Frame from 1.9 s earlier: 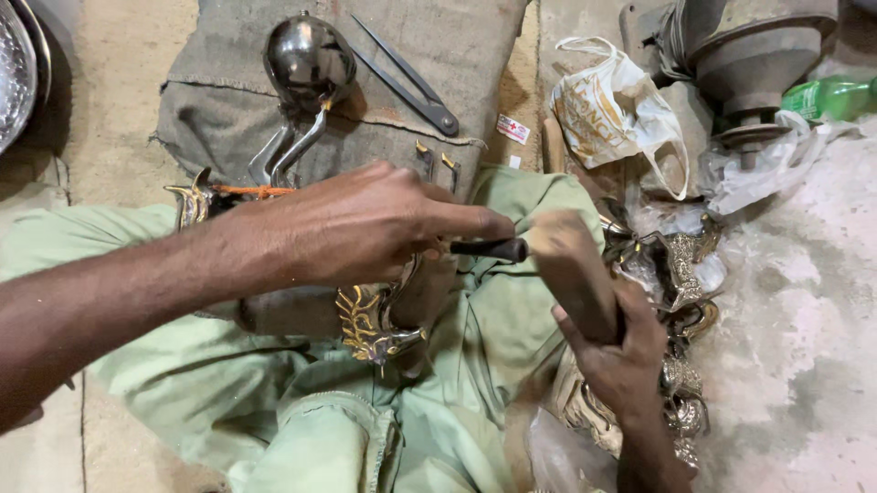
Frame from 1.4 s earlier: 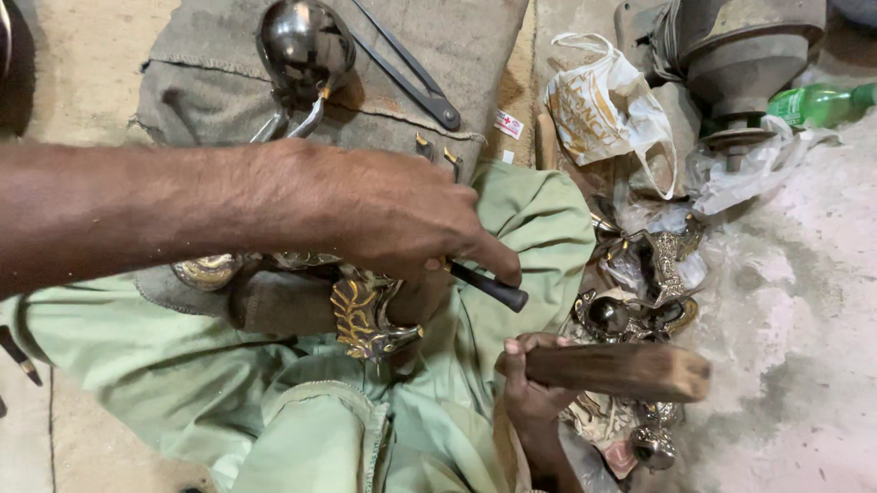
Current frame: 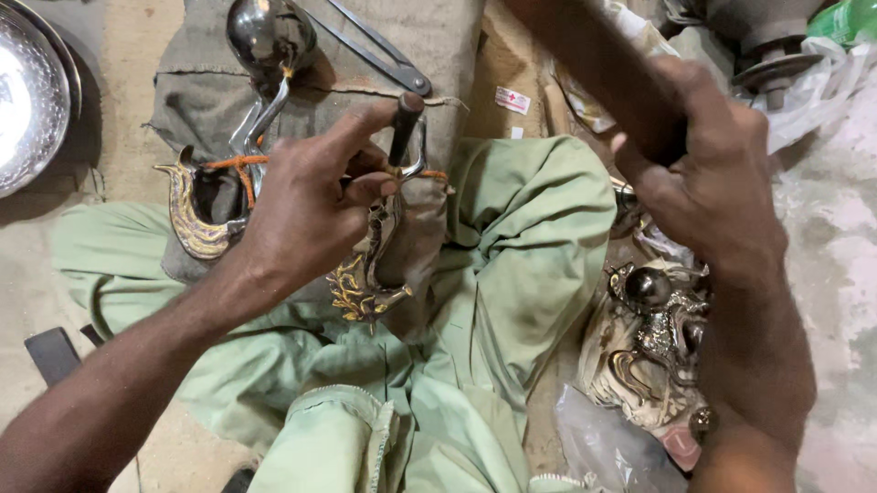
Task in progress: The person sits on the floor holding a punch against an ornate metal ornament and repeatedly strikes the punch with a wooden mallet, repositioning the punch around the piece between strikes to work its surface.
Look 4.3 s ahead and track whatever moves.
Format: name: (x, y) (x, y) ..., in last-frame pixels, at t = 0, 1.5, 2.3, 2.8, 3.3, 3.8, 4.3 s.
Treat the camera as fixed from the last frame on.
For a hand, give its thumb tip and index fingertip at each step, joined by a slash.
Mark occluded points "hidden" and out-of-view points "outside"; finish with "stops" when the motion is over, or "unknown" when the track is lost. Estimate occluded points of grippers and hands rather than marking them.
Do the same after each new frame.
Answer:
wooden stick mallet: (610, 75) (544, 147) (510, 264) (497, 296) (540, 201) (535, 150) (515, 199)
dark metal punch: (401, 134) (429, 171) (477, 205) (473, 250) (442, 167) (448, 170) (467, 192)
left hand: (380, 176)/(397, 107) (395, 198)/(433, 130) (450, 213)/(498, 189) (437, 213)/(475, 239) (428, 200)/(451, 144) (431, 205)/(455, 142) (443, 215)/(475, 174)
right hand: (622, 134)/(645, 73) (611, 187)/(607, 130) (489, 322)/(520, 297) (466, 336)/(502, 306) (526, 258)/(558, 222) (569, 206)/(596, 155) (511, 272)/(545, 225)

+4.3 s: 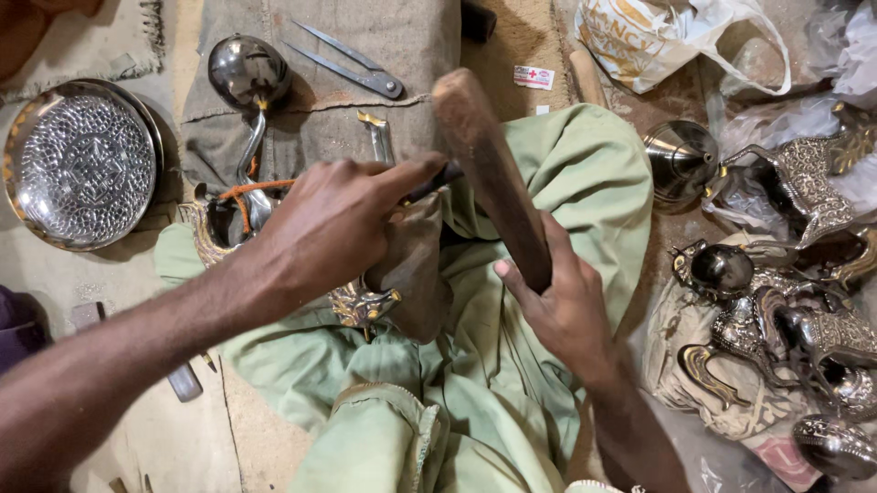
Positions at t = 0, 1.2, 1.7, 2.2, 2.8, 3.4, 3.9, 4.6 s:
wooden stick mallet: (497, 185) (565, 235) (521, 119) (524, 172) (514, 167) (477, 111) (430, 119) (447, 204)
dark metal punch: (428, 186) (404, 158) (400, 171) (418, 188) (418, 188) (343, 178) hidden hidden
left hand: (404, 215)/(435, 165) (390, 193)/(430, 142) (371, 200)/(405, 148) (395, 217)/(434, 166) (384, 219)/(425, 166) (352, 214)/(326, 139) (341, 221)/(281, 190) (335, 215)/(281, 172)
right hand: (500, 269)/(538, 211) (501, 295)/(532, 277) (542, 213)/(571, 145) (519, 254)/(550, 203) (533, 230)/(557, 182) (619, 122)/(563, 62) (539, 64)/(498, 28) (598, 187)/(566, 139)

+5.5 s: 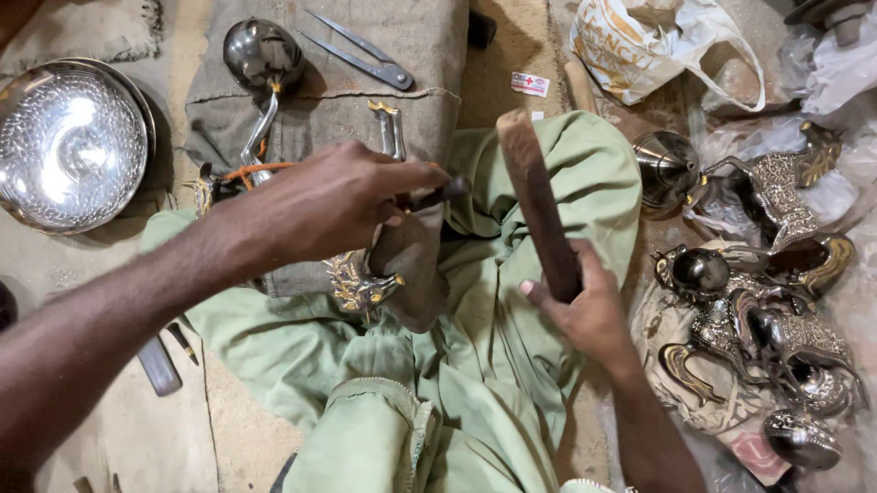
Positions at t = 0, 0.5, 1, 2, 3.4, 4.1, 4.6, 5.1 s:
wooden stick mallet: (540, 208) (541, 250) (597, 178) (464, 64) (517, 91) (631, 111) (524, 124) (521, 11)
dark metal punch: (433, 197) (443, 215) (421, 183) (327, 167) (390, 166) (391, 163) (378, 156) (350, 133)
left hand: (402, 212)/(446, 182) (403, 238)/(468, 195) (385, 209)/(424, 166) (350, 202)/(311, 148) (370, 192)/(408, 141) (364, 191)/(409, 138) (358, 185)/(394, 123) (335, 186)/(336, 106)
right hand: (522, 284)/(550, 254) (518, 296)/(547, 281) (551, 256)/(576, 227) (556, 48)/outside (564, 149)/(558, 89) (568, 155)/(592, 123) (544, 112)/(550, 104) (555, 79)/(543, 17)

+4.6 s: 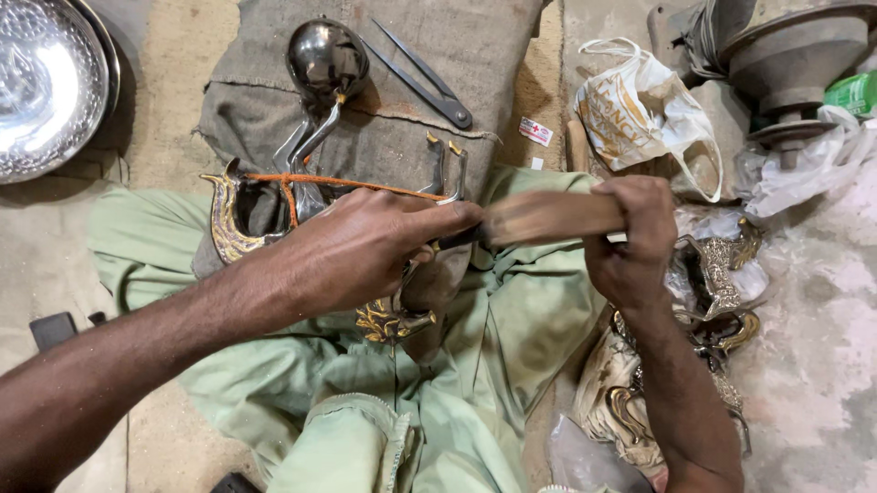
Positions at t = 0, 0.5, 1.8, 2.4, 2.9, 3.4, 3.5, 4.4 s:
wooden stick mallet: (569, 215) (586, 119) (385, 69) (555, 116) (554, 167) (512, 229) (538, 240) (557, 244)
dark metal punch: (458, 238) (425, 205) (346, 203) (398, 184) (433, 207) (392, 172) (405, 175) (453, 223)
left hand: (430, 260)/(483, 212) (395, 251)/(420, 179) (377, 226)/(330, 183) (392, 227)/(391, 150) (403, 244)/(430, 189) (387, 217)/(402, 136) (389, 217)/(416, 142) (410, 228)/(471, 209)
right hand: (586, 208)/(600, 208) (603, 184)/(606, 131) (517, 58)/outside (604, 141)/(608, 77) (579, 222)/(582, 177) (492, 267)/(519, 249) (502, 267)/(531, 256) (549, 263)/(569, 238)

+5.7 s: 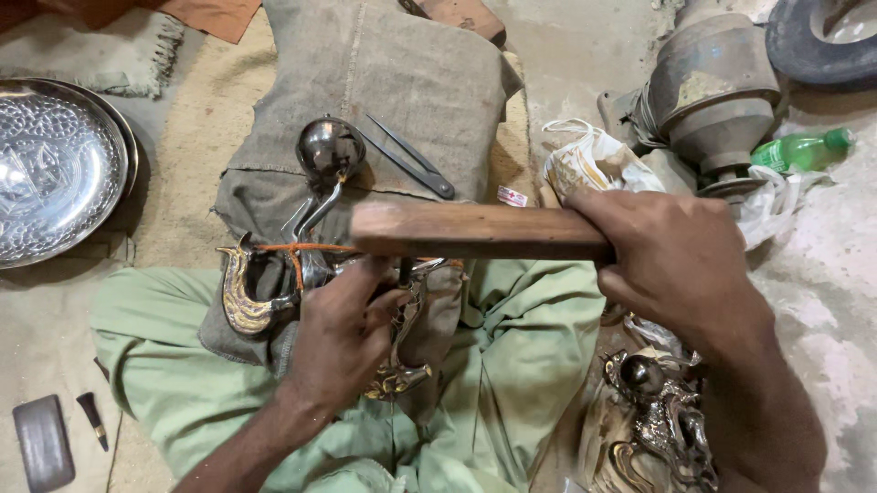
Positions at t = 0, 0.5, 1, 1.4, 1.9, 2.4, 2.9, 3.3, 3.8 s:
wooden stick mallet: (514, 233) (564, 265) (538, 269) (566, 272) (571, 273) (649, 202) (533, 187) (518, 127) (489, 91)
dark metal punch: (406, 271) (450, 281) (446, 281) (419, 202) (424, 222) (435, 243) (428, 214) (400, 204) (384, 218)
left hand: (387, 297)/(398, 230) (404, 304)/(462, 257) (392, 304)/(460, 254) (410, 244)/(415, 166) (404, 259)/(440, 196) (409, 267)/(456, 222) (397, 248)/(427, 195) (394, 248)/(392, 192) (390, 255)/(376, 194)
right hand: (603, 239)/(573, 193) (559, 309)/(566, 283) (582, 300)/(585, 270) (558, 324)/(578, 300) (559, 312)/(587, 286) (595, 251)/(622, 218) (591, 230)/(587, 180) (585, 211)/(563, 164) (567, 178)/(547, 129)

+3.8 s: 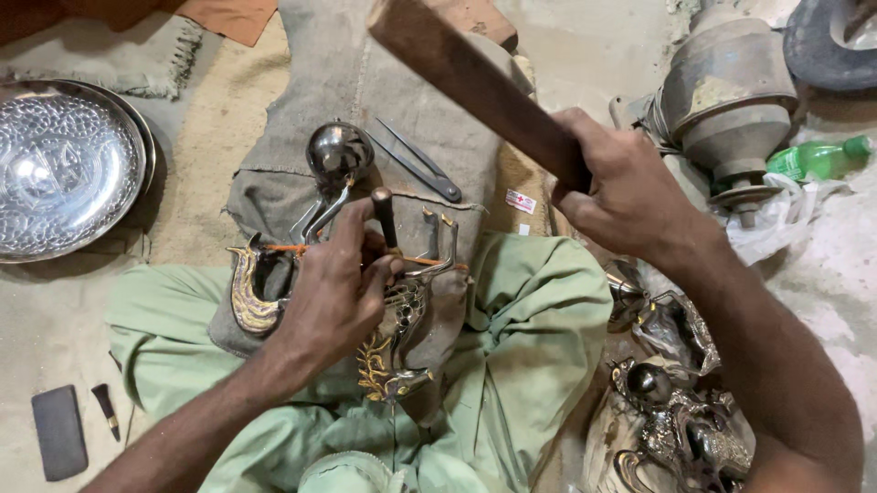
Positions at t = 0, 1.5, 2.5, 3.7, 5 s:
wooden stick mallet: (493, 99) (541, 224) (551, 199) (549, 144) (564, 223)
dark metal punch: (386, 223) (431, 244) (392, 210) (422, 238) (466, 233)
left hand: (392, 260)/(378, 199) (402, 270)/(444, 221) (397, 248)/(392, 197) (391, 278)/(416, 213) (435, 257)/(474, 205)
right hand: (571, 186)/(551, 137) (585, 256)/(594, 211) (576, 261)/(595, 207) (616, 195)/(615, 150) (597, 242)/(610, 218)

